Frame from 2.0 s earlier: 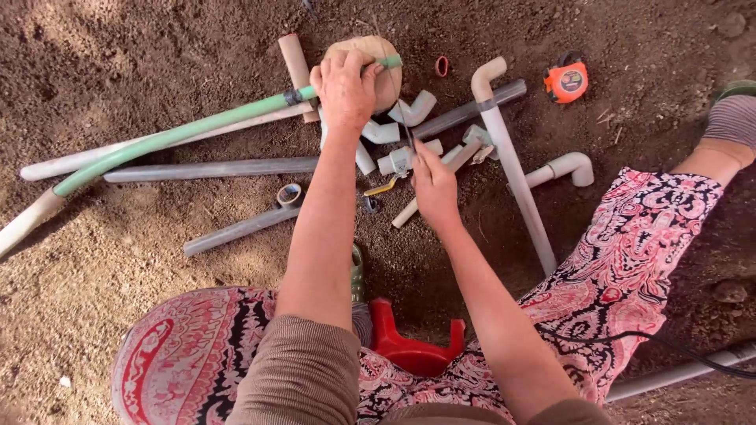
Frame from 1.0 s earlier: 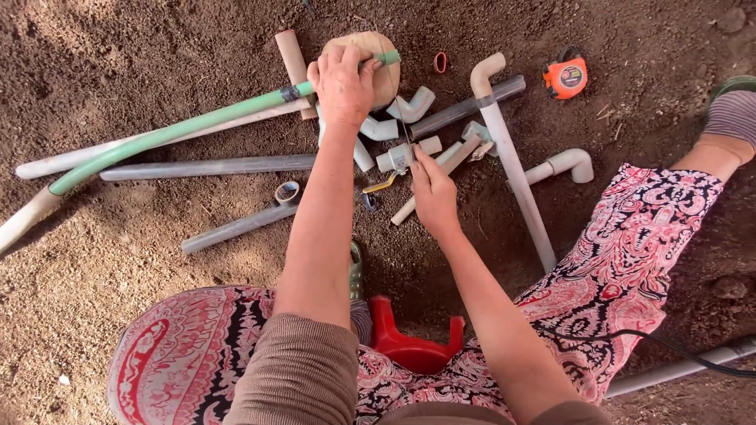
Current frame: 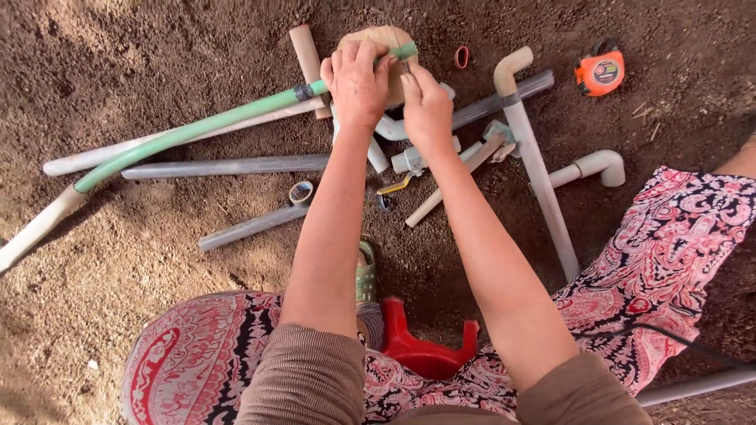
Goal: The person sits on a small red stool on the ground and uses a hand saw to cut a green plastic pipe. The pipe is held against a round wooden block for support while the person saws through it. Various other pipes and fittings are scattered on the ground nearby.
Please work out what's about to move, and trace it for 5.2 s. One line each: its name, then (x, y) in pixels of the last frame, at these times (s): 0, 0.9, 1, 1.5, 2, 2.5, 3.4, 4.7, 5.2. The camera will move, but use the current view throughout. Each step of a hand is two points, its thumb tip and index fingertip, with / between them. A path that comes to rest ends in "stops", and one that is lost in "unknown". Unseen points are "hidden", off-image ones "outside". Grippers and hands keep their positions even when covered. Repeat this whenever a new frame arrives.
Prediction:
thin hand saw: (402, 52) (405, 74) (400, 54) (419, 124) (399, 52) (427, 137) (427, 123) (422, 121) (421, 119)
right hand: (407, 78)/(410, 60) (414, 108)/(416, 90) (405, 72)/(402, 57) (433, 181)/(437, 161) (405, 68)/(397, 59) (445, 200)/(439, 183) (444, 177)/(443, 155) (442, 187)/(440, 166) (439, 183)/(439, 164)

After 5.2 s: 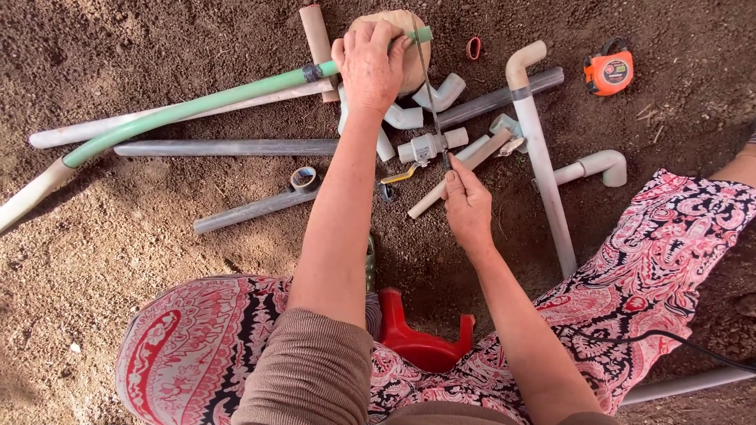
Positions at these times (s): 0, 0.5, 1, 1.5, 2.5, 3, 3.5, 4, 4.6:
thin hand saw: (433, 109) (418, 46) (427, 90) (418, 48) (430, 103) (416, 47) (425, 92) (418, 44) (430, 94)
right hand: (449, 175)/(449, 156) (425, 71)/(426, 53) (439, 153)/(440, 131) (425, 80)/(426, 62) (441, 164)/(445, 145) (422, 80)/(426, 62) (440, 162)/(442, 141) (422, 75)/(420, 64) (442, 165)/(446, 146)

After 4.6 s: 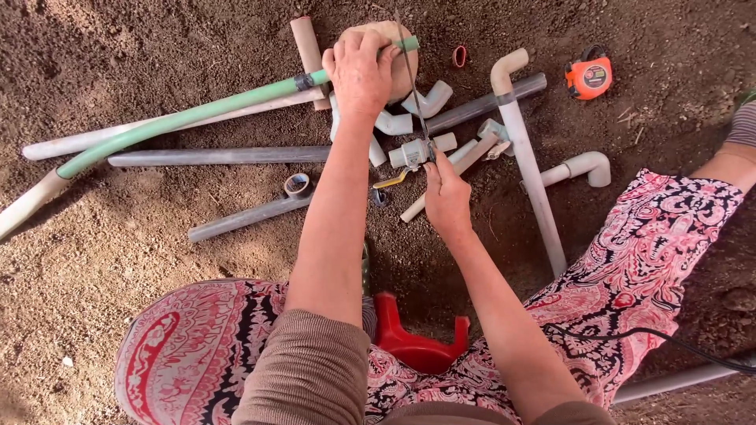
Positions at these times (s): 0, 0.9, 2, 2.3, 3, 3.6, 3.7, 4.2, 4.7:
thin hand saw: (417, 102) (416, 104) (418, 113) (417, 100) (417, 104) (406, 57) (405, 55) (419, 111) (414, 82)
right hand: (431, 170)/(435, 151) (425, 161)/(425, 142) (425, 174)/(432, 154) (428, 157)/(421, 146) (423, 159)/(421, 144) (410, 83)/(409, 88) (409, 82)/(404, 71) (427, 169)/(429, 148) (429, 127)/(426, 109)

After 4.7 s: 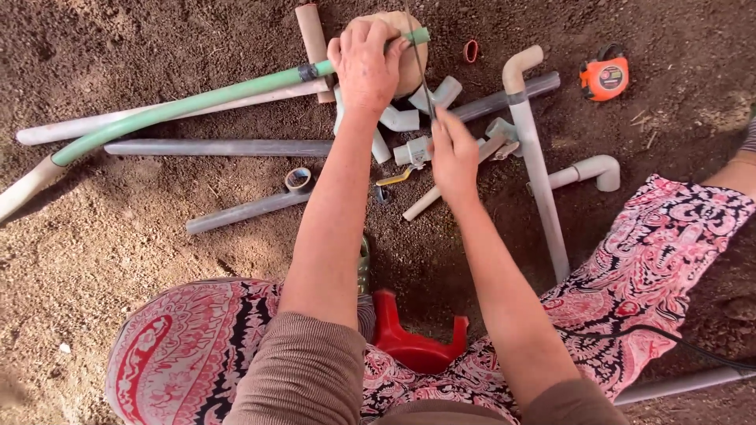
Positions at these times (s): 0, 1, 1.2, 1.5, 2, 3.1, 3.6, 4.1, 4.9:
thin hand saw: (423, 77) (427, 103) (422, 79) (411, 42) (426, 97) (425, 101) (428, 108) (415, 41) (433, 119)
right hand: (437, 125)/(434, 106) (442, 161)/(440, 142) (435, 127)/(435, 106) (418, 67)/(411, 58) (438, 154)/(439, 133) (434, 156)/(434, 136) (437, 170)/(441, 149) (421, 66)/(424, 48) (450, 182)/(448, 163)

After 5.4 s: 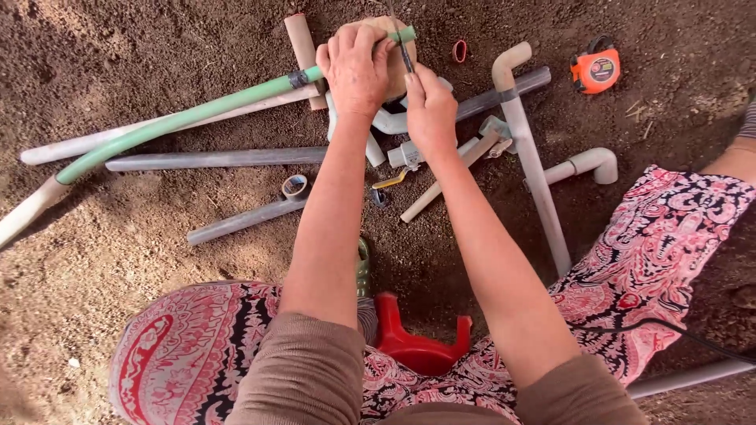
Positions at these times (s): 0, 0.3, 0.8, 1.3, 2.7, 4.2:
thin hand saw: (402, 47) (411, 94) (420, 117) (402, 52) (422, 106) (402, 51)
right hand: (411, 76)/(413, 63) (422, 142)/(425, 124) (436, 181)/(439, 160) (411, 88)/(408, 61) (440, 165)/(440, 146) (406, 80)/(405, 70)

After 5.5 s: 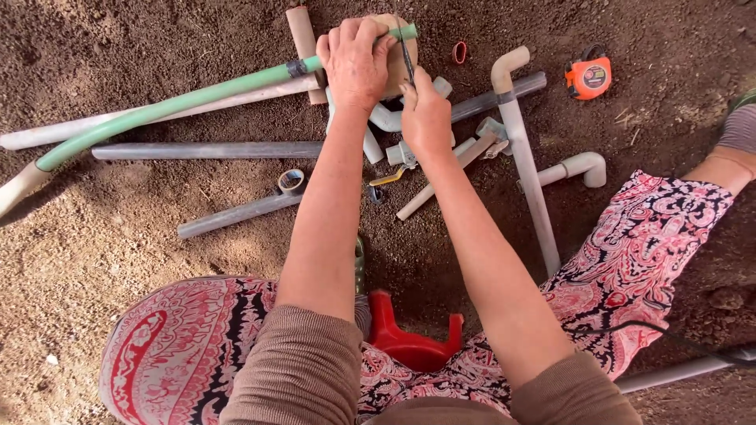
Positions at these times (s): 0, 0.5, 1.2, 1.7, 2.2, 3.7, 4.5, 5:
thin hand saw: (405, 53) (420, 114) (410, 69) (421, 115) (406, 55) (421, 118) (421, 51) (421, 116)
right hand: (409, 86)/(406, 84) (441, 175)/(439, 156) (414, 106)/(413, 94) (437, 179)/(436, 162) (410, 85)/(407, 74) (429, 176)/(428, 161) (430, 83)/(425, 71) (435, 178)/(439, 159)

